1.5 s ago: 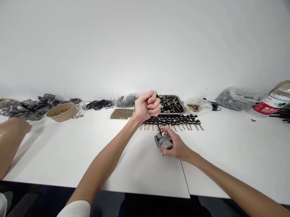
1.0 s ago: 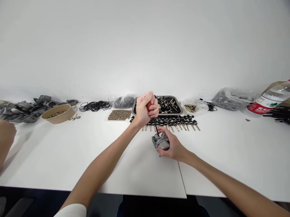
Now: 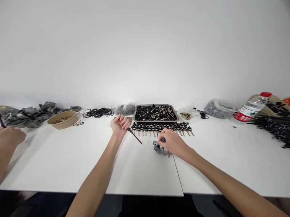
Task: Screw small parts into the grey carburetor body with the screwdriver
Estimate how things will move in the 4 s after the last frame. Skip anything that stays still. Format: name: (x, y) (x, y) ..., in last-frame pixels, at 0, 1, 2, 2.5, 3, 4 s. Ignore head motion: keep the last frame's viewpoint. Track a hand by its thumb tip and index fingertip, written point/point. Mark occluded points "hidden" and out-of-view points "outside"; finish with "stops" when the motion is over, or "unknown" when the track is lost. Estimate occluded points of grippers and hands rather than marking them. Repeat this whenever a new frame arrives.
grey carburetor body: (162, 148) (159, 146) (163, 159) (163, 159) (162, 158) (164, 157)
red-handled screwdriver: (129, 130) (126, 129) (126, 129) (126, 130) (117, 126) (123, 134)
left hand: (122, 114)/(120, 121) (120, 116)/(118, 121) (120, 116)/(118, 121) (120, 116)/(118, 121) (108, 117)/(106, 120) (118, 131)/(119, 128)
right hand: (159, 140)/(161, 144) (162, 151)/(157, 140) (163, 167)/(163, 149) (164, 169)/(161, 153) (165, 176)/(161, 158) (168, 110)/(166, 110)

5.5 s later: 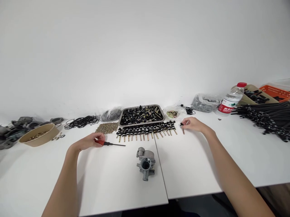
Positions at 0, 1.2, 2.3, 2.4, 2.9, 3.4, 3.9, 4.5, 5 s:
brass shaft with black lever: (182, 127) (128, 137) (139, 164) (139, 164) (139, 164) (141, 165) (140, 165) (143, 167) (142, 168)
left hand: (102, 145)/(102, 141) (128, 137)/(123, 135) (136, 165)/(138, 171) (138, 167)/(138, 170) (137, 165)/(137, 166) (137, 164)/(139, 168) (137, 164)/(138, 164) (140, 176)/(142, 166) (102, 147)/(106, 141)
right hand: (182, 127)/(182, 125) (144, 141)/(139, 138) (140, 152)/(138, 148) (141, 152)/(138, 147) (141, 151)/(139, 148) (140, 152)/(139, 150) (140, 152)/(138, 151) (141, 153)/(139, 151) (141, 154)/(139, 154)

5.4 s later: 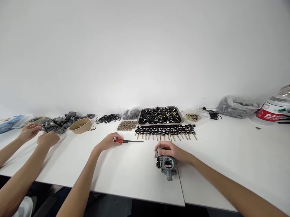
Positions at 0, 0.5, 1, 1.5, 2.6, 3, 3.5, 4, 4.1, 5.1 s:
red-handled screwdriver: (126, 141) (116, 123) (118, 126) (119, 125) (117, 125) stops
round brass plate: hidden hidden hidden hidden hidden (187, 111) (178, 114) (169, 140) (168, 146) (168, 161)
left hand: (122, 143)/(123, 140) (113, 117)/(114, 118) (116, 119)/(115, 123) (118, 120)/(117, 123) (115, 120)/(114, 123) stops
right hand: (159, 151)/(157, 152) (158, 150)/(156, 151) (159, 146)/(157, 151) (167, 131)/(167, 131) (187, 116)/(188, 117) (186, 111)/(188, 111) (176, 114)/(175, 113) (169, 139)/(166, 138) (168, 145)/(166, 144) (167, 160)/(164, 161)

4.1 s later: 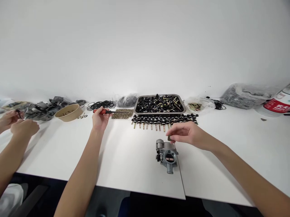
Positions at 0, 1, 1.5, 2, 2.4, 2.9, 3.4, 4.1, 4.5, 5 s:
red-handled screwdriver: (108, 112) (109, 112) (109, 112) (120, 111) (141, 120) (142, 121) (143, 121) (143, 121) (160, 109) (161, 111)
round brass plate: (169, 138) (169, 155) stops
tiny screw: hidden hidden hidden hidden (164, 132) (165, 133) (166, 133) (167, 134) (171, 130) (171, 132)
left hand: (104, 107)/(103, 110) (105, 107)/(105, 110) (105, 106)/(105, 110) (115, 104)/(115, 108) (135, 111)/(136, 115) (136, 112)/(137, 116) (137, 112)/(137, 116) (140, 112)/(139, 117) (170, 102)/(164, 106) (173, 103)/(165, 108)
right hand: (171, 138)/(167, 136) (170, 155)/(166, 155) (171, 152)/(167, 151) (168, 131)/(166, 130) (164, 135)/(162, 128) (164, 135)/(164, 134) (164, 136)/(166, 136) (165, 137)/(169, 137) (168, 132)/(173, 133) (168, 135)/(171, 135)

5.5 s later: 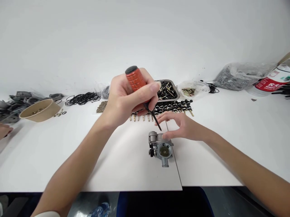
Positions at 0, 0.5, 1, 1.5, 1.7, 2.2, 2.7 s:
red-handled screwdriver: (145, 101) (138, 106) (150, 113) (155, 115) (156, 116) (165, 121) (161, 124)
tiny screw: (161, 130) (157, 142) (161, 147) (162, 146) (162, 147) (162, 146) (161, 151)
left hand: (162, 84)/(153, 95) (147, 78)/(138, 94) (177, 96)/(162, 108) (184, 101)/(170, 110) (183, 102)/(172, 110) (194, 118)/(187, 119) (182, 122)/(194, 102)
right hand: (164, 138)/(158, 125) (164, 172)/(146, 151) (160, 166)/(148, 152) (158, 165)/(149, 152) stops

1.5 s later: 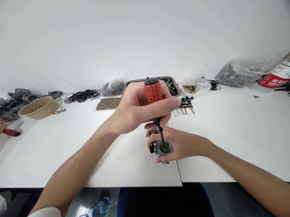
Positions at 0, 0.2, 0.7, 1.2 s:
red-handled screwdriver: (157, 115) (158, 116) (168, 121) (164, 125)
left hand: (187, 101)/(172, 109) (187, 101)/(174, 109) (199, 119)/(190, 119) (186, 123)/(199, 103)

